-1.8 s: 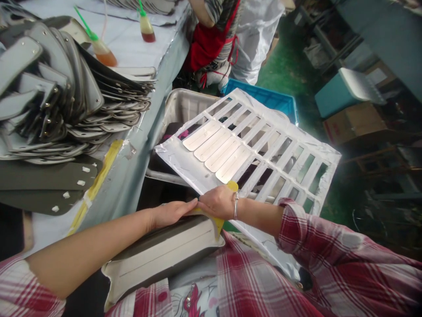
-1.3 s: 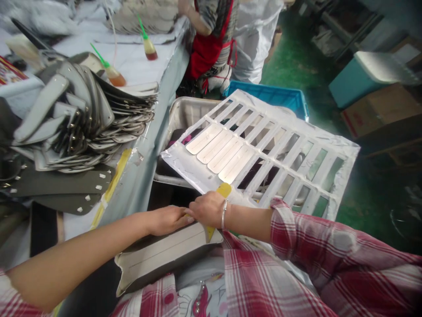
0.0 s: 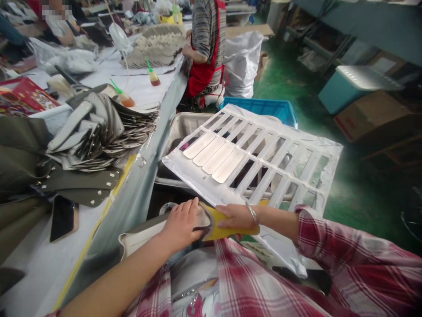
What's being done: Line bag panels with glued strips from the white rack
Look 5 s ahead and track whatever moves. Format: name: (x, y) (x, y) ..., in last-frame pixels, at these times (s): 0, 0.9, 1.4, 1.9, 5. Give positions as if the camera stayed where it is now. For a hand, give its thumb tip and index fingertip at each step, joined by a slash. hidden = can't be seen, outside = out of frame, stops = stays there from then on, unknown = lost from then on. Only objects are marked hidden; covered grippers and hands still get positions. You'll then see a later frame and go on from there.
olive bag with white bottom insert: (153, 238) (145, 234) (149, 240) (149, 234) hidden
yellow plastic scraper: (226, 224) (207, 223) (225, 204) (208, 183) (129, 216)
left hand: (202, 229)/(198, 199) (188, 226)/(194, 196) (195, 235)/(193, 206) (196, 232)/(195, 204) unknown
right hand: (220, 227)/(221, 221) (198, 217)/(203, 217) (215, 202)/(218, 201) (200, 187)/(200, 185) (104, 241)/(125, 229)

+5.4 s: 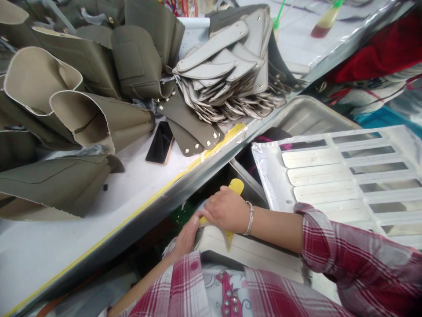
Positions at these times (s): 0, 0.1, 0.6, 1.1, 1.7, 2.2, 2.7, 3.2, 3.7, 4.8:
olive bag with white bottom insert: (254, 254) (252, 251) (251, 251) (242, 258) (250, 266) (247, 265) (252, 254) (254, 252) (260, 257) (242, 255)
yellow plastic scraper: (228, 210) (231, 209) (238, 213) (299, 297) (206, 296) (188, 272) (196, 265) (197, 269) (198, 286) outside
left hand: (198, 217)/(205, 211) (200, 215)/(207, 209) (210, 212)/(218, 206) (204, 224)/(210, 217) (181, 219)/(209, 219) (177, 224)/(208, 214) (196, 216)/(213, 211) (212, 225)/(214, 210) (236, 229)/(225, 228) (210, 234)/(214, 215)
right hand: (199, 211)/(211, 212) (201, 211)/(213, 212) (209, 209)/(217, 211) (293, 278)/(287, 269) (209, 274)/(208, 286) (194, 258)/(190, 264) (199, 259)/(195, 268) (205, 253)/(198, 263) (210, 259)/(205, 276) outside/(408, 294)

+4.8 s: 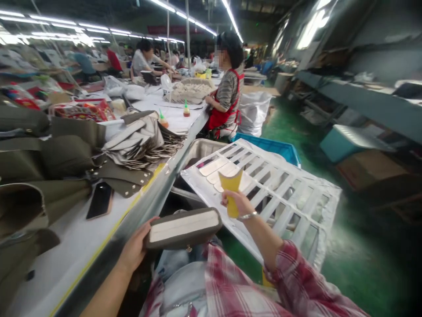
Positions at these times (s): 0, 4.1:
yellow plastic scraper: (231, 190) (258, 232)
olive oval base panel with studs: (120, 174) (170, 199)
left hand: (154, 223)/(158, 217) (155, 193)/(159, 191)
right hand: (227, 192)/(226, 189) (209, 198)/(208, 207)

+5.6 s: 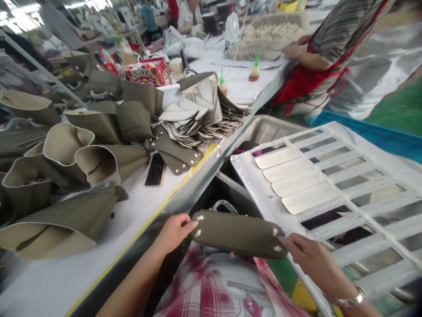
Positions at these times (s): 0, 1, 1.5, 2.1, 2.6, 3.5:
olive bag with white bottom insert: (232, 252) hidden hidden hidden (240, 261) hidden
olive oval base panel with studs: (239, 234) (233, 235) (237, 233) (238, 235) (240, 237) (227, 231)
left hand: (198, 221)/(190, 232) (273, 263)/(275, 226) (288, 265)/(283, 231) (290, 264)/(282, 229) (258, 266)/(257, 241) (194, 222)/(187, 228)
right hand: (281, 238)/(293, 256) (285, 242)/(296, 258) (288, 244)/(296, 256) (288, 242)/(295, 252) (288, 237)/(290, 226) (203, 240)/(203, 210)

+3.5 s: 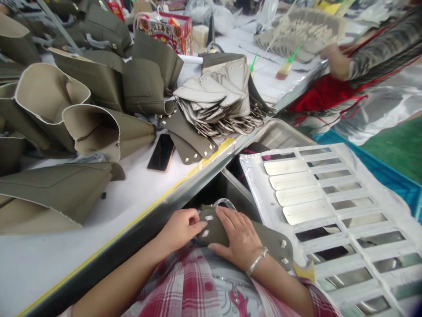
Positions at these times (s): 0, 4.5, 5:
olive oval base panel with studs: (244, 240) hidden (256, 254)
right hand: (212, 244)/(216, 210) (324, 253)/(319, 226) (268, 248)/(269, 226)

